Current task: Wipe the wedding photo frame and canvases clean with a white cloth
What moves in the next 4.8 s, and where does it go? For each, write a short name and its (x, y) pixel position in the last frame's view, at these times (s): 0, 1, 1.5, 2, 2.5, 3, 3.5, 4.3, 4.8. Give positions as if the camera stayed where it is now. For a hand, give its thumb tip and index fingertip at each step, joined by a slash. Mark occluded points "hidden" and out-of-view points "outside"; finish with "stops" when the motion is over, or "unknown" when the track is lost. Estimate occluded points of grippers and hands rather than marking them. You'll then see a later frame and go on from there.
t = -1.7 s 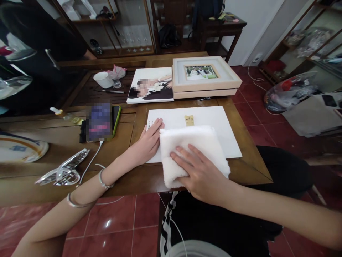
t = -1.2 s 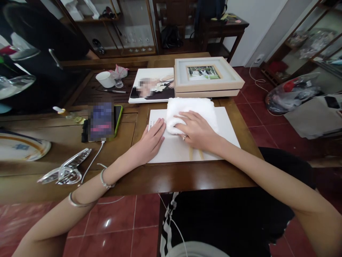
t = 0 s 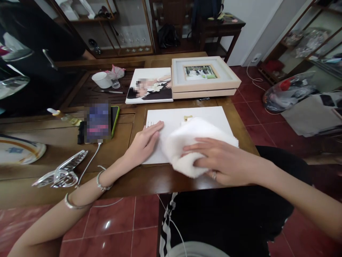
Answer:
white fluffy cloth: (197, 145) (183, 109) (218, 113) (230, 143) (216, 106) (228, 133) (226, 135) (223, 126) (227, 144)
left hand: (160, 132)/(166, 125) (162, 138)/(168, 126) stops
right hand: (203, 170)/(191, 170) (176, 120)/(174, 121) (209, 122)/(208, 124) (236, 159)/(239, 159) (212, 114)/(222, 117) (227, 152)/(232, 157) (222, 152)/(225, 157) (218, 146)/(217, 150) (226, 166)/(224, 168)

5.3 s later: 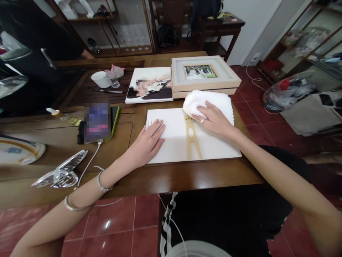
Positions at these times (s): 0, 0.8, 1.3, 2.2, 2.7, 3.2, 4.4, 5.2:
white fluffy cloth: (209, 108) (219, 146) (201, 117) (190, 148) (188, 108) (177, 152) (177, 155) (171, 110)
right hand: (194, 116)/(199, 121) (218, 168)/(220, 175) (188, 127)/(189, 132) (186, 174)/(181, 174) (176, 121)/(172, 121) (181, 176)/(174, 177) (178, 183)/(173, 184) (162, 116)/(163, 120)

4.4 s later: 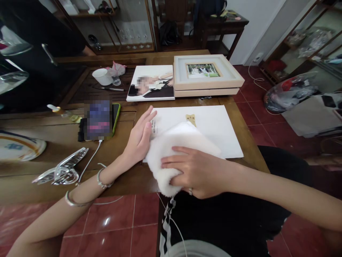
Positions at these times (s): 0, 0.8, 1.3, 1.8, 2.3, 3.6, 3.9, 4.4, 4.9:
white fluffy cloth: (180, 153) (173, 108) (210, 105) (235, 137) (225, 119) (219, 114) (214, 107) (224, 145) (210, 118)
left hand: (151, 123)/(159, 112) (165, 138)/(171, 129) (165, 139)/(170, 129) (166, 138)/(169, 126) stops
right hand: (180, 182)/(175, 183) (164, 115)/(165, 118) (198, 111)/(204, 116) (236, 156)/(238, 164) (222, 137)/(223, 138) (214, 132)/(209, 133) (200, 118)/(197, 117) (218, 168)/(213, 173) (201, 134)/(197, 133)

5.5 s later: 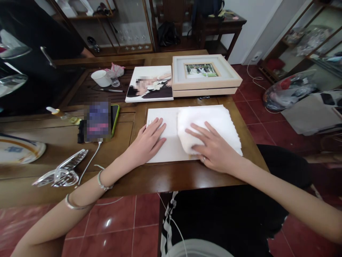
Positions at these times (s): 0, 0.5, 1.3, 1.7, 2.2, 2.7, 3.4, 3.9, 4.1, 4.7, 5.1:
white fluffy cloth: (207, 131) (207, 141) (194, 117) (204, 154) (195, 115) (195, 126) (194, 130) (190, 106) (188, 114) (192, 146) (194, 112)
right hand: (197, 151)/(191, 151) (200, 162)/(195, 162) (185, 139)/(178, 136) (195, 183)/(191, 184) (184, 129)/(179, 126) (185, 148)/(178, 147) (183, 150)/(176, 147) (177, 119)/(173, 117) (177, 132)/(170, 129) (188, 173)/(182, 171) (187, 127)/(181, 124)

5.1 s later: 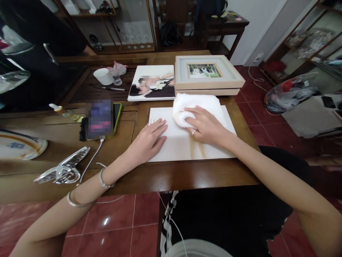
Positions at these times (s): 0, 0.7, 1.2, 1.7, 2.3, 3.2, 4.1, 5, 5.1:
white fluffy cloth: (198, 112) (180, 152) (199, 117) (171, 108) (226, 105) (243, 151) (223, 117) (225, 123) (220, 109)
left hand: (166, 137)/(169, 126) (151, 121)/(155, 107) (165, 135)/(169, 127) stops
right hand: (189, 127)/(183, 124) (178, 180)/(172, 180) (192, 130)/(194, 133) (159, 117)/(163, 120) (219, 109)/(233, 114) (242, 175)/(248, 175) (217, 130)/(230, 134) (216, 136)/(226, 141) (208, 118)/(221, 122)

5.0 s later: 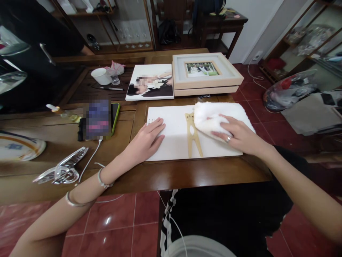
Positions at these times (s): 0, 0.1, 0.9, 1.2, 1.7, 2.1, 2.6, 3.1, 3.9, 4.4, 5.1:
white fluffy cloth: (222, 121) (216, 107) (231, 153) (224, 134) (210, 105) (204, 135) (201, 140) (198, 104) (201, 156) (194, 118) (177, 145)
left hand: (162, 136)/(167, 126) (162, 136)/(167, 126) (162, 136)/(167, 126) (162, 136)/(167, 126) (162, 136)/(167, 126) (162, 136)/(166, 126) (162, 136)/(166, 126) (162, 136)/(167, 126) (161, 136)/(167, 126) (162, 136)/(167, 126) (151, 124)/(158, 107)
right hand: (213, 134)/(223, 139) (205, 116)/(218, 120) (228, 179)/(231, 187) (216, 152)/(222, 159) (196, 109)/(209, 114) (200, 159)/(199, 163) (199, 163)/(196, 167) (186, 113)/(192, 118) (193, 187)/(188, 186) (186, 131)/(190, 134) (177, 171)/(172, 173)

